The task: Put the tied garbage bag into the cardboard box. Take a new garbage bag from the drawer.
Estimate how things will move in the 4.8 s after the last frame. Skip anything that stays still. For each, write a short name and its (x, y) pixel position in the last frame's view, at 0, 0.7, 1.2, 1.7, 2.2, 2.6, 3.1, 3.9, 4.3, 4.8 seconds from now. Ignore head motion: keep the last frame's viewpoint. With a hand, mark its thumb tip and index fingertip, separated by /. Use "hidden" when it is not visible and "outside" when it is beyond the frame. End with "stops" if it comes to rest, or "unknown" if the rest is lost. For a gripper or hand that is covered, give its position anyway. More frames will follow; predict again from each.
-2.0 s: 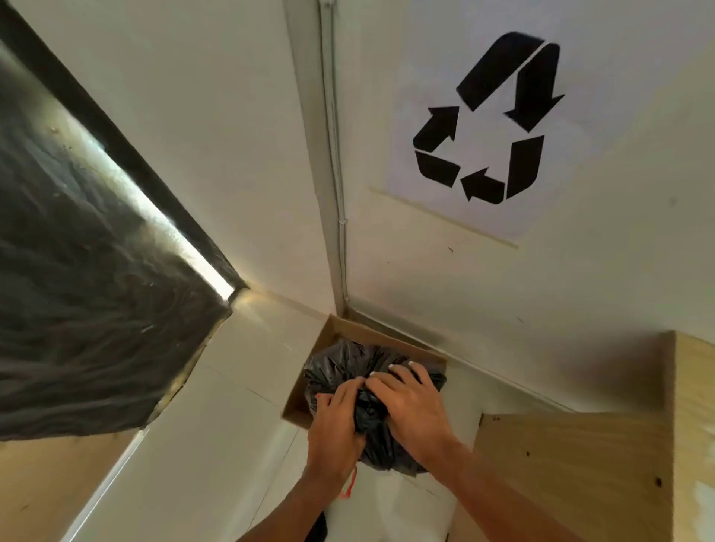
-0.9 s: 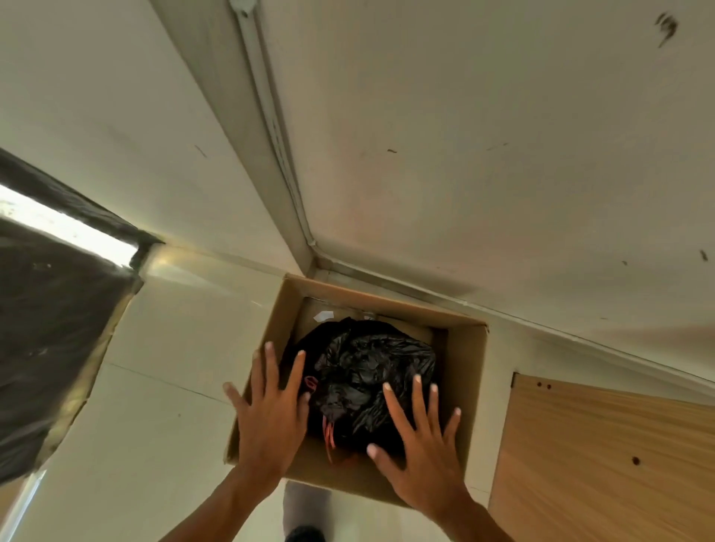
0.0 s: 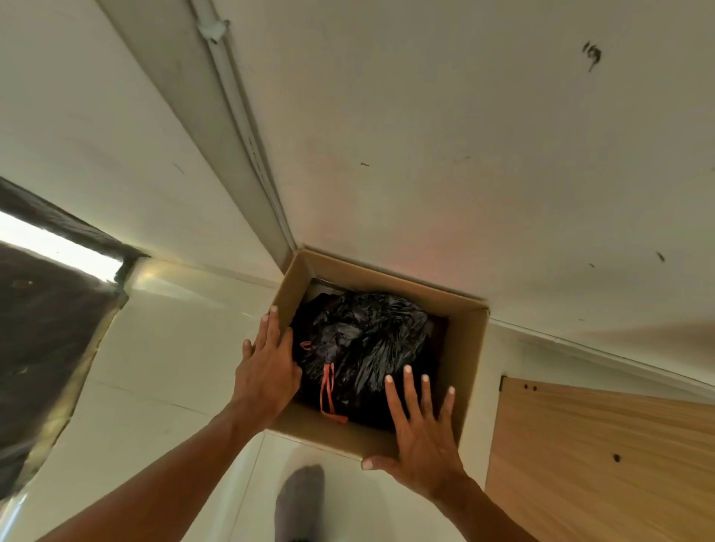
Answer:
open brown cardboard box: (371, 355) (352, 362) (352, 362) (352, 362) hidden hidden hidden hidden hidden hidden
left hand: (296, 360)/(290, 324) outside unknown
right hand: (358, 461)/(394, 393) outside/(659, 518) unknown

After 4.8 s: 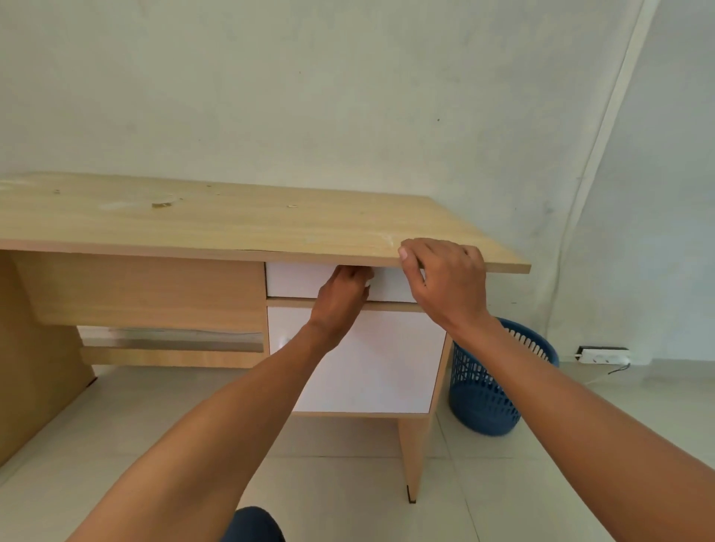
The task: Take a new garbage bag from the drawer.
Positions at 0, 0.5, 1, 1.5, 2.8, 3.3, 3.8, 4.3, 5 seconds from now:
white desk drawer: (357, 283) (359, 297) (364, 326) (366, 329) (364, 331) (368, 326) (361, 288) (358, 282) (365, 213)
new black garbage bag: hidden hidden (367, 285) (355, 286) (396, 155) (394, 229) (393, 225) (389, 225) (383, 180)
left hand: (361, 290)/(365, 272) (363, 312)/(362, 308) (364, 349)/(366, 350) (364, 354)/(352, 329) (341, 308)/(341, 292) (356, 351)/(361, 316) (345, 299)/(350, 265) (352, 293)/(366, 277) (398, 159)/(364, 164)
right hand: (413, 246)/(410, 254) (405, 241)/(422, 274) (396, 272)/(405, 251) (381, 299)/(358, 265) (439, 148)/(410, 114) (398, 235)/(402, 253) (392, 233)/(401, 248) (379, 238)/(393, 248) (390, 165)/(394, 193)

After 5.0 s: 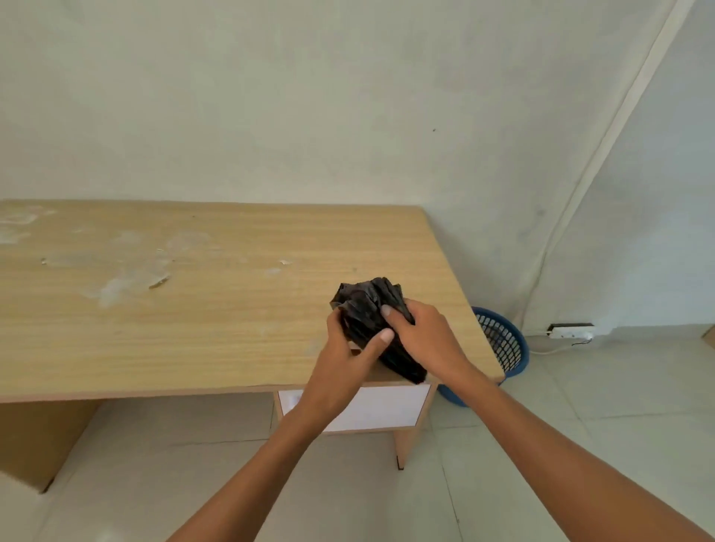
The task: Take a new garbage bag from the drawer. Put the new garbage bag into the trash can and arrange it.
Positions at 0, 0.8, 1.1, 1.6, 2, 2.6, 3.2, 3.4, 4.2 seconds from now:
new black garbage bag: (378, 324) (585, 169) (668, 175) (632, 188) (603, 179) (583, 193) (558, 207) (550, 202) (521, 272)
left hand: (392, 333)/(359, 303) (556, 131)/(560, 112) (655, 141)/(638, 127) (608, 146)/(606, 155) (575, 145)/(575, 151) (544, 138)/(543, 149) (532, 172)/(529, 169) (523, 172)/(520, 168) (507, 254)/(525, 268)
right hand: (384, 305)/(387, 324) (588, 168)/(568, 169) (673, 174)/(649, 171) (657, 163)/(675, 161) (598, 153)/(586, 160) (598, 162)/(585, 168) (583, 167)/(572, 158) (567, 205)/(568, 202) (538, 256)/(525, 256)

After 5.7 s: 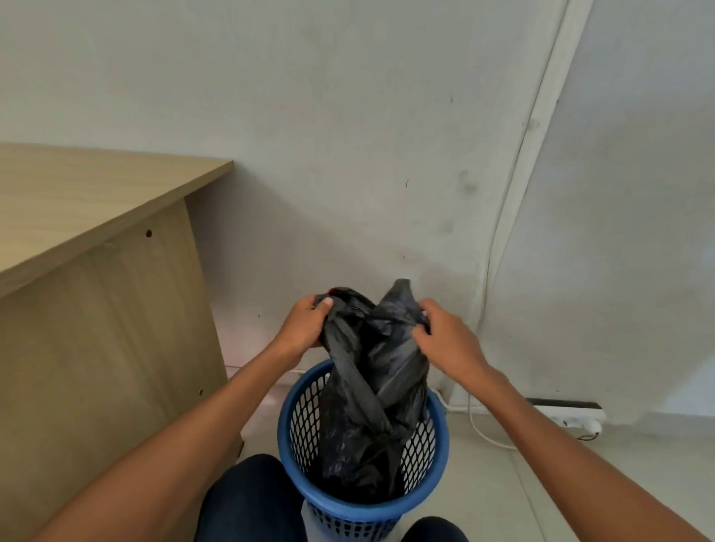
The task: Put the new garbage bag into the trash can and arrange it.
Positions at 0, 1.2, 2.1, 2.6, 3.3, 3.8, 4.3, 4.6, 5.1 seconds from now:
new black garbage bag: (369, 386) (363, 399) (362, 407) (372, 444) (371, 419) (372, 419) (374, 420) (375, 425) (374, 438)
left hand: (329, 297)/(338, 303) (325, 356)/(333, 342) (333, 467)/(320, 453) (331, 518)/(317, 509) (338, 421)/(334, 432) (351, 426)/(366, 395) (358, 400)/(364, 386) (331, 398)/(334, 375) (348, 412)/(355, 396)
right hand: (416, 324)/(411, 314) (384, 364)/(377, 341) (371, 484)/(367, 470) (420, 536)/(414, 529) (391, 425)/(383, 406) (377, 433)/(372, 417) (368, 420)/(369, 411) (399, 459)/(399, 438) (394, 465)/(384, 443)

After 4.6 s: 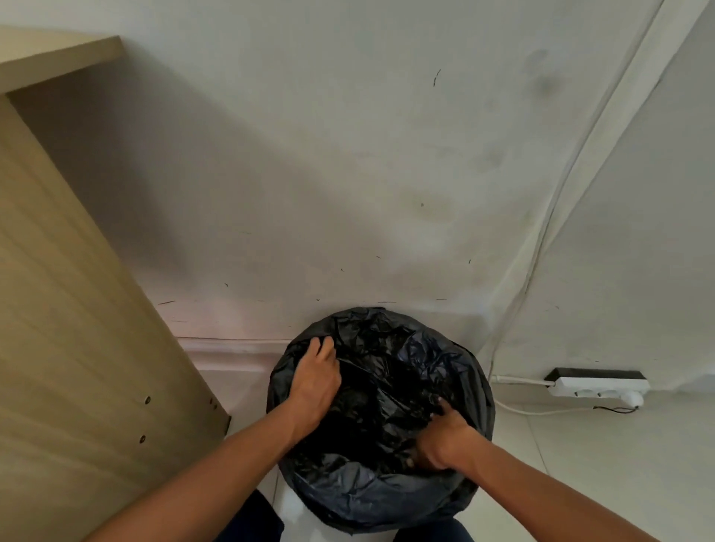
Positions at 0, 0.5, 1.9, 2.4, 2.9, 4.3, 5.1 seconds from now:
new black garbage bag: (380, 413) (379, 422) (388, 418) (394, 429) (386, 426) (379, 426) (374, 416)
left hand: (325, 382)/(328, 353) (347, 394)/(354, 372) (295, 437)/(296, 430) (351, 510)/(353, 472) (364, 443)/(367, 429) (347, 419)/(351, 416) (369, 510)/(365, 492)
right hand: (410, 457)/(409, 424) (402, 454)/(390, 424) (394, 527)/(378, 479) (423, 515)/(400, 485) (420, 444)/(402, 431) (403, 445)/(398, 422) (439, 490)/(412, 463)

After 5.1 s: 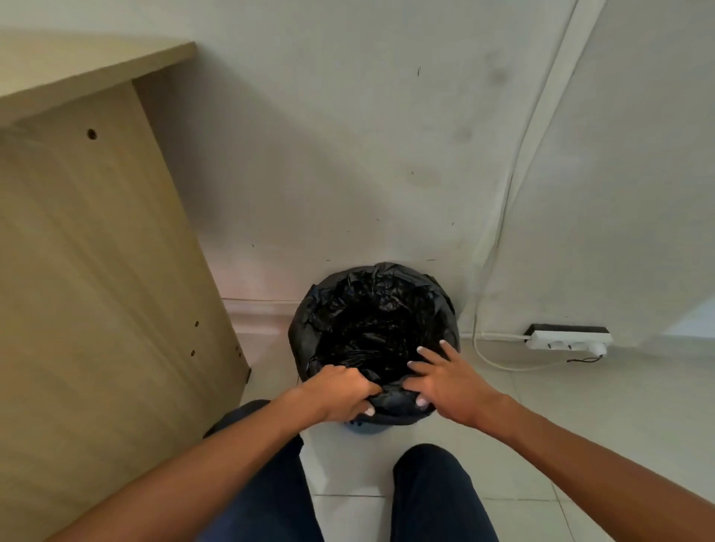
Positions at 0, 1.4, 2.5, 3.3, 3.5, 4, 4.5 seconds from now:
blue plastic mesh trash can: (368, 427) (368, 427) (368, 427) (374, 415) (374, 416) (374, 415) (382, 418)
left hand: (369, 404)/(367, 395) (341, 413)/(348, 407) (324, 404)/(336, 402) (305, 371)/(323, 375) (326, 368)/(325, 370) (328, 381)/(333, 380) (338, 387)/(346, 382)
right hand: (425, 392)/(404, 376) (415, 415)/(408, 413) (429, 390)/(418, 397) (441, 366)/(425, 383) (425, 376)/(435, 385) (443, 345)/(437, 354) (411, 386)/(414, 380)

